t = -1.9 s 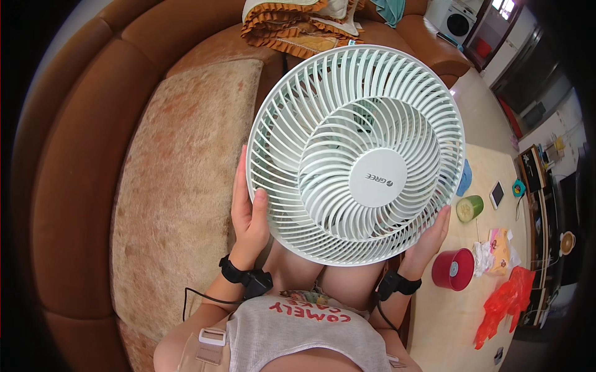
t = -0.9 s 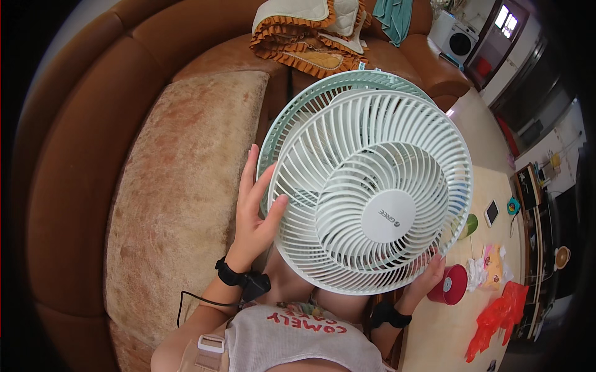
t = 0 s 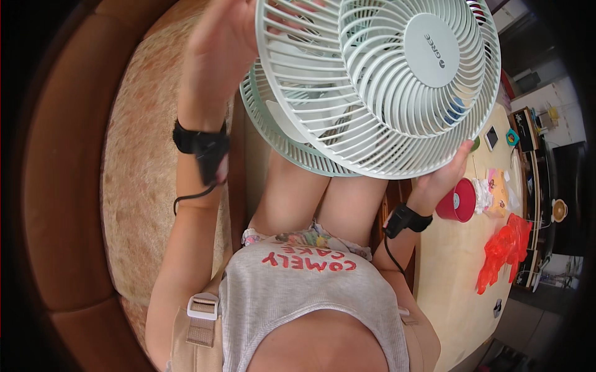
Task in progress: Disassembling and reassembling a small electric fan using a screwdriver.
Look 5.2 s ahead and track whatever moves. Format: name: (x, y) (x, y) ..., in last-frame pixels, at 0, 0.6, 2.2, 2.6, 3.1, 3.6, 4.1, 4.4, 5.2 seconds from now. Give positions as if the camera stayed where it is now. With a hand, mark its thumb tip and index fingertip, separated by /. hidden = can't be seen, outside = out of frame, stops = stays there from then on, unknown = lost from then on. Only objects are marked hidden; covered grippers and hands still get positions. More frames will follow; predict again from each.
white front fan grille: (391, 70) (343, 35) (415, 74) (387, 70) (343, 75) (335, 85) (339, 75) (345, 77) (346, 80)
left hand: outside (199, 36)/(231, 20) (308, 87)/(309, 58) (242, 83)/(246, 53) (240, 94)/(247, 95) (232, 134)/(236, 118) (235, 133)/(235, 115) (239, 127)/(239, 107) (248, 142)/(236, 118)
right hand: (470, 144)/(460, 126) (470, 122)/(471, 104) (488, 136)/(477, 116) (493, 75)/(477, 64) (448, 45)/(448, 33) (409, 158)/(419, 144) (419, 143)/(429, 132) (430, 147)/(434, 137) (439, 144)/(439, 132)

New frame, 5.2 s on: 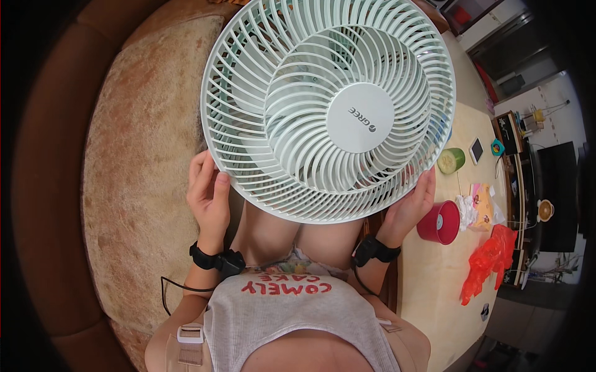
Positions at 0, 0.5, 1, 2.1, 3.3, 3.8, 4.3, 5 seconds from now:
white front fan grille: (335, 108) (336, 110) (342, 105) (363, 112) (353, 110) (348, 108) (348, 108) (338, 101)
left hand: (229, 173)/(217, 146) (225, 160)/(209, 134) (232, 120)/(220, 75) (255, 160)/(226, 100) (260, 166)/(231, 109) (245, 133)/(228, 91) (238, 160)/(222, 112) (223, 131)/(205, 98)
right hand: (427, 173)/(428, 160) (426, 166)/(423, 156) (428, 155)/(411, 140) (458, 150)/(448, 135) (462, 128)/(456, 116) (458, 104)/(454, 90) (469, 107)/(474, 92) (442, 85)/(421, 81)

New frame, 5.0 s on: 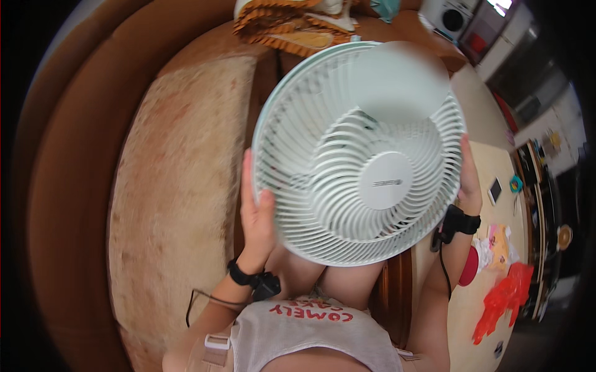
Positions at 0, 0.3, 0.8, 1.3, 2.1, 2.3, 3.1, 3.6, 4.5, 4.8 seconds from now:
white front fan grille: (365, 160) (371, 160) (397, 162) (402, 155) (392, 161) (389, 158) (404, 171) (373, 164) (372, 158) (374, 157)
mint fan head with rear guard and blades: (346, 135) (346, 135) (346, 135) (346, 135) (346, 135) (346, 135) (346, 135) (354, 111) (359, 140) (359, 141)
left hand: (262, 187)/(244, 152) (283, 189)/(263, 152) (309, 198)/(280, 152) (316, 195)/(265, 133) (298, 186)/(275, 144) (294, 190)/(269, 148) (310, 196)/(280, 137) (303, 114)/(302, 80) (339, 74)/(352, 48) (330, 62)/(340, 45)
right hand: (460, 135)/(441, 131) (464, 128)/(443, 126) (486, 133)/(470, 128) (486, 134)/(476, 124) (484, 122)/(483, 112) (483, 111)/(480, 102) (494, 135)/(481, 132) (478, 139)/(469, 132) (374, 246)/(374, 236) (381, 244)/(380, 235)

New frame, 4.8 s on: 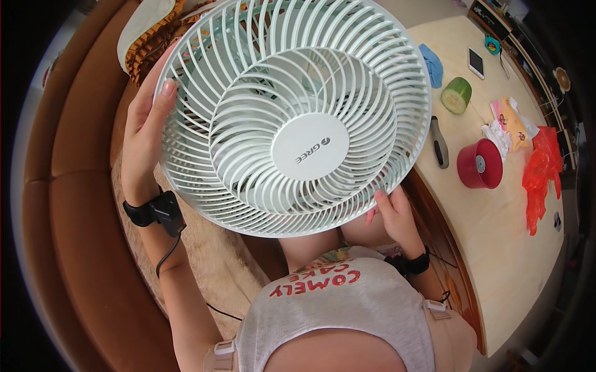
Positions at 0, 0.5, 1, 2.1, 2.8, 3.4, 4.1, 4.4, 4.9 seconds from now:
white front fan grille: (300, 121) (295, 126) (294, 132) (307, 160) (313, 165) (330, 157) (309, 150) (300, 140) (297, 146)
mint fan head with rear guard and blades: (291, 104) (286, 113) (282, 126) (288, 160) (293, 162) (278, 194) (266, 190) (288, 138) (287, 130)
left hand: (171, 83)/(180, 51) (165, 101)/(169, 76) (243, 221)/(239, 188) (287, 231)/(258, 199) (321, 231)/(304, 207) (316, 237)/(244, 188) (269, 222)/(220, 185) (248, 204)/(242, 176) (241, 231)/(232, 201)
right hand: (377, 191)/(372, 180) (385, 165)/(371, 148) (393, 157)/(372, 142) (376, 184)/(382, 145) (348, 220)/(362, 174) (390, 180)/(375, 147) (361, 185)/(357, 149) (358, 191)/(360, 163) (385, 173)/(385, 153)

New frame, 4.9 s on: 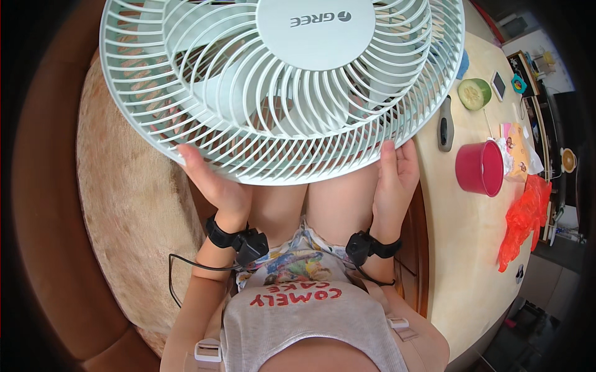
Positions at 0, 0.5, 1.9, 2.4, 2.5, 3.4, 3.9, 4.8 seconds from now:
white front fan grille: (293, 60) (293, 69) (297, 38) (291, 29) (291, 31) (293, 29) (301, 27) outside
mint fan head with rear guard and blades: (284, 51) (276, 61) (284, 28) (280, 17) (279, 19) (277, 14) (285, 11) outside
left hand: (177, 150)/(182, 111) (174, 142)/(161, 114) (157, 141)/(139, 120) (155, 160)/(139, 133) (155, 154)/(134, 133) (142, 119)/(168, 91) (136, 47)/(161, 29) (168, 61)/(151, 5)
right hand: (387, 140)/(391, 122) (415, 128)/(408, 111) (438, 120)/(434, 102) (436, 106)/(427, 93) (433, 105)/(426, 93) (435, 100)/(410, 84) (446, 82)/(415, 69) unknown

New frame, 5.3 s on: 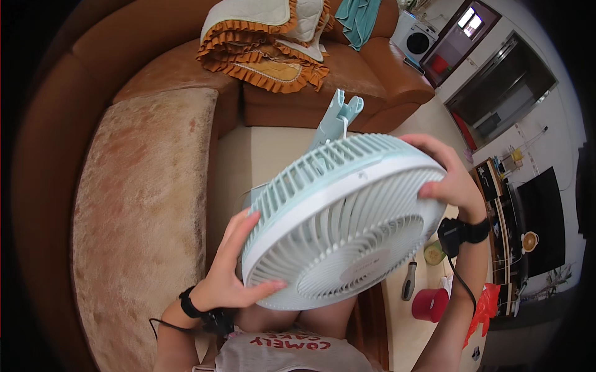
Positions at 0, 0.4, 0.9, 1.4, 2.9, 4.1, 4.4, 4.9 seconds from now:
white front fan grille: (346, 240) (353, 236) (342, 242) (346, 232) (368, 246) (370, 258) (371, 239) (365, 239)
mint fan head with rear guard and blades: (331, 181) (346, 187) (340, 196) (340, 193) (357, 195) (355, 177) stops
left hand: (279, 285)/(257, 212) (285, 287)/(267, 220) (281, 289)/(266, 221) (280, 288)/(265, 223) (290, 252)/(295, 177) (314, 254)/(321, 208) (293, 242)/(297, 204) (282, 240)/(286, 202)
right hand: (417, 192)/(401, 144) (410, 225)/(408, 160) (397, 237)/(413, 189) (401, 221)/(415, 178) (443, 261)/(436, 243) (489, 259)/(485, 243) (484, 237)/(477, 226) (474, 238)/(470, 228)

